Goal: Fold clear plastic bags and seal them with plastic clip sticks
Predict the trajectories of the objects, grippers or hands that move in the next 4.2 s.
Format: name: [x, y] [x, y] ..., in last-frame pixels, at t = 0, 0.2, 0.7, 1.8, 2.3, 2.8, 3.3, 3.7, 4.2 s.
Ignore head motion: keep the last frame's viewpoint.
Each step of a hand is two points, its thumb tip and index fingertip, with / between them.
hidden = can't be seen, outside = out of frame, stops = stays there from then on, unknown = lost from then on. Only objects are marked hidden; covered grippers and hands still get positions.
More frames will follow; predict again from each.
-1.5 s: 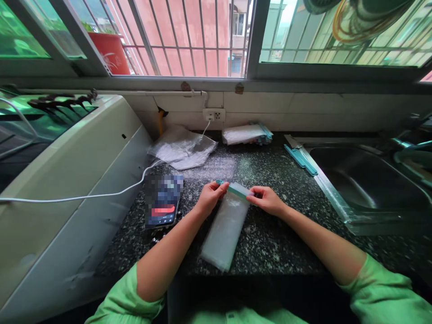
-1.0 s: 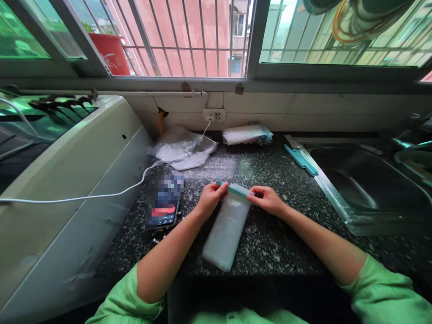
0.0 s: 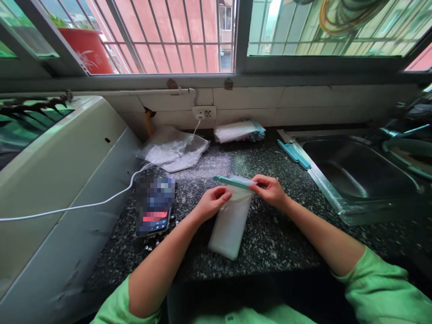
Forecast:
clear plastic bag: [230, 220] [225, 225] [228, 208] [231, 179] [233, 140] [236, 130] stops
teal clip stick: [235, 183] [227, 188] [219, 177] [235, 153] [248, 128] [253, 126] stops
left hand: [234, 195]/[232, 196] [234, 193]/[231, 193] [222, 183]/[221, 182] [226, 181]/[227, 181] [221, 151]/[211, 142] [225, 144]/[222, 133] [217, 148]/[212, 137] [200, 162]/[200, 156] [199, 168]/[200, 162]
right hand: [247, 186]/[248, 189] [243, 189]/[244, 188] [238, 198]/[238, 198] [248, 161]/[248, 158] [254, 139]/[256, 140] [253, 131]/[258, 134] [245, 137]/[247, 136] [202, 158]/[199, 156] [208, 163]/[205, 162]

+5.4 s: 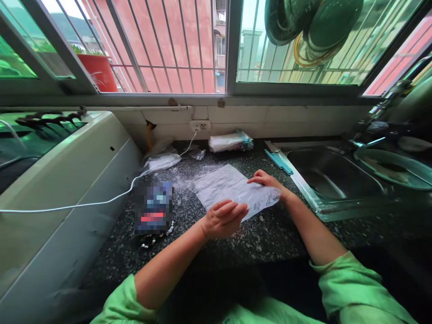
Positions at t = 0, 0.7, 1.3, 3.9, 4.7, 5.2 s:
clear plastic bag: [234, 192] [243, 169] [232, 181] [235, 188] [225, 178] [228, 176]
left hand: [239, 219]/[251, 214] [226, 194]/[225, 189] [216, 182]/[214, 188] [216, 190]/[217, 190] [201, 179]/[203, 175] [214, 185]/[208, 169]
right hand: [254, 189]/[248, 185] [259, 174]/[263, 177] [257, 189]/[256, 187] [266, 199]/[266, 200] [247, 181]/[249, 174] [252, 180]/[253, 175]

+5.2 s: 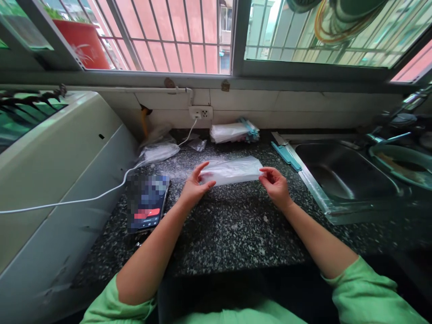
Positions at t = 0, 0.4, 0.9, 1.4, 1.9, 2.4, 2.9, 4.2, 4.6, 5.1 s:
clear plastic bag: [231, 171] [233, 171] [228, 171] [228, 179] [217, 176] [234, 201] [234, 221] [227, 182] [228, 183] [234, 197]
left hand: [215, 181]/[209, 163] [209, 178]/[212, 168] [204, 178]/[205, 163] [224, 191]/[229, 190] [208, 173]/[204, 177] [225, 184]/[217, 187] [224, 183]/[219, 188] [212, 176]/[209, 173] [211, 181]/[210, 180] [209, 198]/[213, 201]
right hand: [257, 177]/[259, 171] [258, 177]/[260, 175] [257, 180]/[254, 182] [247, 193]/[245, 195] [255, 178]/[251, 166] [247, 184]/[251, 188] [248, 179]/[243, 179] [252, 174]/[252, 175] [252, 177]/[253, 174] [258, 176]/[257, 175]

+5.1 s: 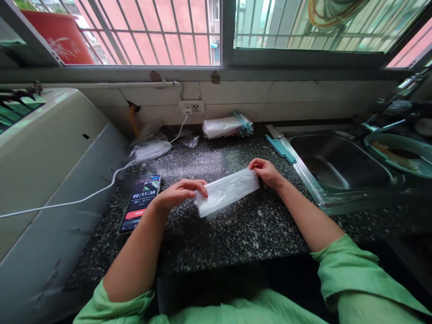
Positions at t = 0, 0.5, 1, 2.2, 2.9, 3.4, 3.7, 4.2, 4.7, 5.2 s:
clear plastic bag: [227, 193] [216, 229] [217, 224] [222, 205] [220, 207] [220, 207] [219, 206] [214, 210] [212, 214] [210, 220]
teal clip stick: hidden hidden hidden hidden [264, 153] [257, 159] [253, 161] [233, 167] [223, 177] [219, 182]
left hand: [199, 195]/[204, 199] [233, 196]/[226, 203] [223, 183]/[217, 192] [223, 184]/[220, 189] [222, 186]/[219, 189] [222, 185]/[220, 188] [219, 183]/[217, 182] [211, 184]/[211, 181] [214, 186]/[214, 184] [218, 181]/[217, 187]
right hand: [252, 171]/[251, 169] [233, 188]/[234, 187] [229, 185]/[233, 186] [226, 192]/[228, 193] [269, 158]/[270, 154] [260, 167]/[263, 163] [260, 166]/[263, 167] [241, 174]/[245, 174] [234, 184]/[238, 182] [236, 186]/[237, 185]

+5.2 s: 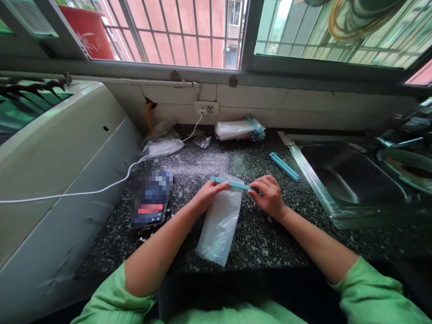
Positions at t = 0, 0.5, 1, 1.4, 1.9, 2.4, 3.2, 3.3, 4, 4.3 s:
teal clip stick: [232, 184] [235, 186] [238, 186] [235, 187] [238, 188] [237, 188] [238, 188] [238, 188] [238, 185] [245, 182]
left hand: [231, 184]/[229, 189] [236, 191]/[234, 193] [225, 183]/[227, 186] [222, 173]/[223, 190] [226, 176]/[227, 187] [222, 177]/[224, 187] stops
right hand: [248, 190]/[249, 189] [248, 193]/[246, 191] [250, 192]/[249, 190] [249, 193]/[248, 191] [248, 193]/[247, 190] [249, 194]/[247, 191] [249, 192]/[247, 190] [249, 193]/[246, 190] [252, 191]/[247, 185] [257, 185]/[252, 181]

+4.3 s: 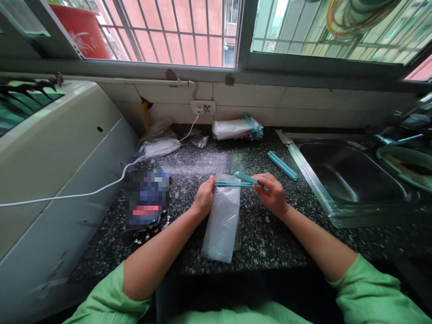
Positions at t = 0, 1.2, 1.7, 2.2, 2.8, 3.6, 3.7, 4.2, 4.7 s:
clear plastic bag: [223, 219] [215, 212] [214, 212] [214, 212] [215, 212] [224, 212] stops
teal clip stick: [242, 182] [257, 177] [253, 179] [252, 182] [251, 182] [253, 180] [253, 182] [250, 185] [246, 185]
left hand: [216, 174]/[219, 185] [204, 169]/[207, 179] [205, 169]/[207, 179] [209, 170]/[211, 179] [211, 170]/[214, 177] [229, 186]/[228, 183] [229, 186]/[227, 187] [229, 183]/[228, 188] [223, 181]/[221, 186]
right hand: [254, 184]/[249, 181] [263, 178]/[261, 174] [260, 179]/[258, 176] [252, 185]/[252, 182] [250, 185]/[250, 183] [252, 181]/[253, 180] [250, 183]/[250, 182] [248, 188]/[249, 186] [248, 189]/[248, 184]

